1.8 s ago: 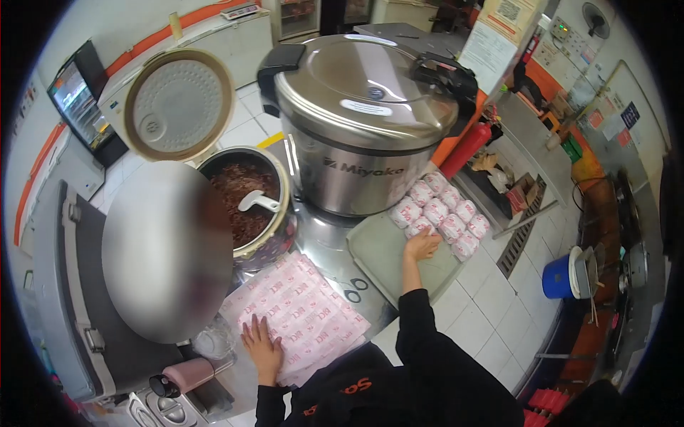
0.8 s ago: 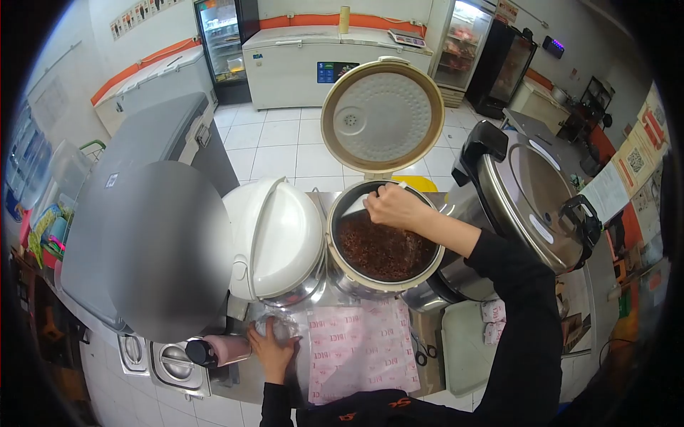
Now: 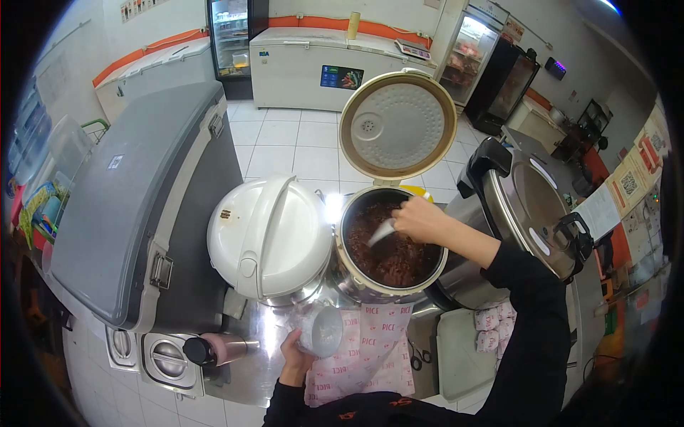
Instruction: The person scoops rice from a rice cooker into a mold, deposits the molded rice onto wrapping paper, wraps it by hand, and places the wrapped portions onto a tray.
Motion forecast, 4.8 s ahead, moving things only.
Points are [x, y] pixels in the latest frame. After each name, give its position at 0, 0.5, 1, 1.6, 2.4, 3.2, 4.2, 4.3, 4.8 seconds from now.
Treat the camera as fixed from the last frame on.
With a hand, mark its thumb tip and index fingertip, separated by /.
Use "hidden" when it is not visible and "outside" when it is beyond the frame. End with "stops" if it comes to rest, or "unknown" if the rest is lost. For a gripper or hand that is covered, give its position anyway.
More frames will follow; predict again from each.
white plastic rice paddle: [385, 230] [382, 224] [385, 238] [390, 221] [395, 251] [415, 203] [411, 262] [408, 266] [375, 252]
small plastic-lined bowl mold: [320, 330] [318, 335] [316, 335] [335, 326] [355, 319] [401, 230] [335, 304] stops
molded red rice portion: hidden hidden hidden hidden hidden [414, 219] [337, 303] [342, 300] [341, 298]
left hand: [296, 329]/[309, 312] [300, 332]/[310, 314] [297, 332]/[307, 315] [311, 320]/[328, 307] [326, 311]/[350, 300] [378, 219]/[404, 211] [304, 302]/[329, 285] [310, 300]/[335, 284] [311, 296]/[337, 282]
right hand: [410, 229]/[409, 225] [396, 227]/[399, 224] [400, 235]/[402, 235] [405, 216]/[406, 215] [398, 251]/[388, 248] [435, 196]/[435, 192] [421, 249]/[420, 246] [417, 253]/[417, 249] [390, 244]/[382, 240]

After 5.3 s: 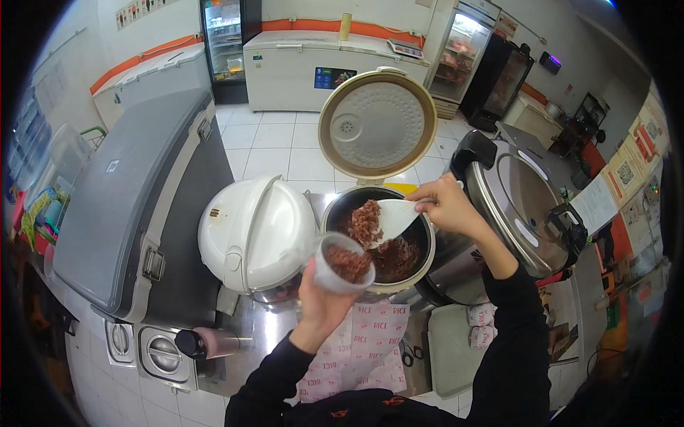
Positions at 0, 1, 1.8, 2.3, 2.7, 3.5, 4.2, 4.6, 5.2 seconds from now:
white plastic rice paddle: [395, 216] [377, 222] [400, 212] [401, 226] [397, 210] [374, 237] [395, 216] [381, 257] [381, 257]
small plastic-lined bowl mold: [344, 265] [307, 295] [351, 259] [393, 231] [378, 232] [369, 237] [346, 269] [278, 358] [284, 377]
molded red rice portion: [347, 263] [307, 293] [357, 255] [371, 241] [381, 230] [373, 234] [347, 270] [279, 358] [285, 378]
left hand: [312, 256]/[343, 243] [274, 289]/[304, 275] [320, 248]/[353, 239] [367, 209]/[394, 210] [350, 213]/[381, 212] [338, 215]/[374, 214] [304, 255]/[351, 246] [248, 351]/[281, 336] [257, 372]/[289, 360]
right hand: [418, 214]/[408, 203] [389, 217]/[385, 215] [420, 214]/[408, 204] [425, 267]/[418, 242] [420, 242]/[415, 223] [397, 225]/[410, 240] [409, 206]/[420, 215] [415, 324]/[421, 322] [394, 347]/[405, 344]

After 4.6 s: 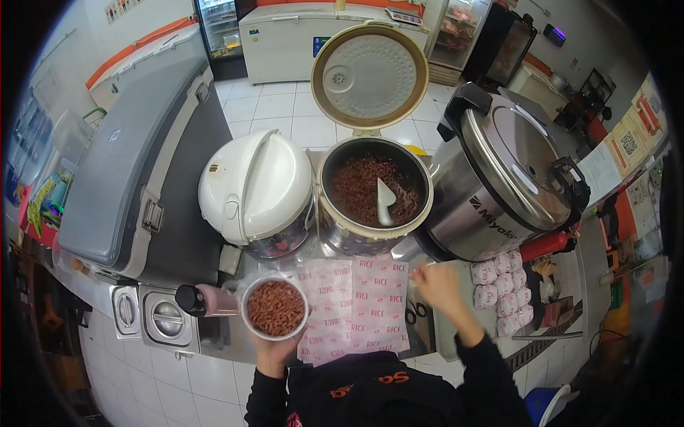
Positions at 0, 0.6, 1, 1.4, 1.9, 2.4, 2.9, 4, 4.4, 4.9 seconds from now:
small plastic-lined bowl mold: [275, 309] [282, 331] [275, 336] [287, 336] [325, 305] [315, 298] [262, 294] stops
molded red rice portion: [275, 307] [282, 331] [275, 335] [287, 335] [320, 321] [348, 307] [348, 307] hidden hidden hidden
left hand: [244, 302]/[277, 285] [255, 326]/[287, 312] [249, 331]/[278, 319] [259, 331]/[288, 318] [327, 311]/[327, 292] [319, 296]/[300, 284] [348, 355]/[349, 332] [302, 314]/[300, 304] [354, 343]/[352, 319] [356, 334]/[347, 309]
right hand: [415, 273]/[421, 272] [397, 303]/[407, 300] [376, 308]/[386, 307] [352, 313]/[344, 305] [353, 336]/[346, 323] [389, 348]/[385, 336] [383, 332]/[383, 326] [385, 308]/[385, 301] [387, 314]/[391, 298] [352, 289]/[345, 274]

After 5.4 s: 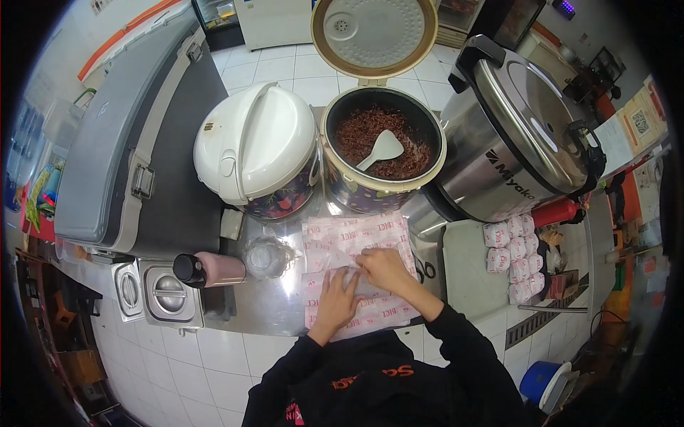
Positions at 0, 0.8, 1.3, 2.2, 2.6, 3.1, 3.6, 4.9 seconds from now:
pink printed rice wrapping sheet: [356, 271] [347, 284] [356, 282] [357, 285] [355, 285] [353, 280] [354, 282] [348, 279]
left hand: [363, 296]/[356, 271] [303, 273]/[304, 268] [355, 305]/[358, 278] [360, 310]/[357, 290] [336, 311]/[337, 299] [329, 284]/[324, 273] [334, 295]/[335, 290] [341, 289]/[332, 273]
right hand: [363, 271]/[362, 264] [370, 290]/[367, 285] [369, 295]/[366, 289] [372, 300]/[364, 289] [382, 301]/[378, 291] [378, 278]/[378, 275] [377, 284]/[375, 277] [352, 289]/[357, 261]

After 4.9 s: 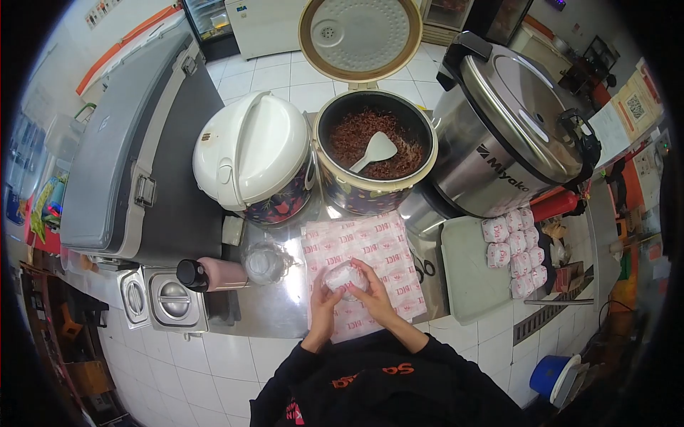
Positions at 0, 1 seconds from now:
pink printed rice wrapping sheet: [345, 279] [499, 280]
left hand: [339, 288]/[331, 273] [358, 297]/[354, 265]
right hand: [349, 288]/[355, 260] [505, 278]/[506, 283]

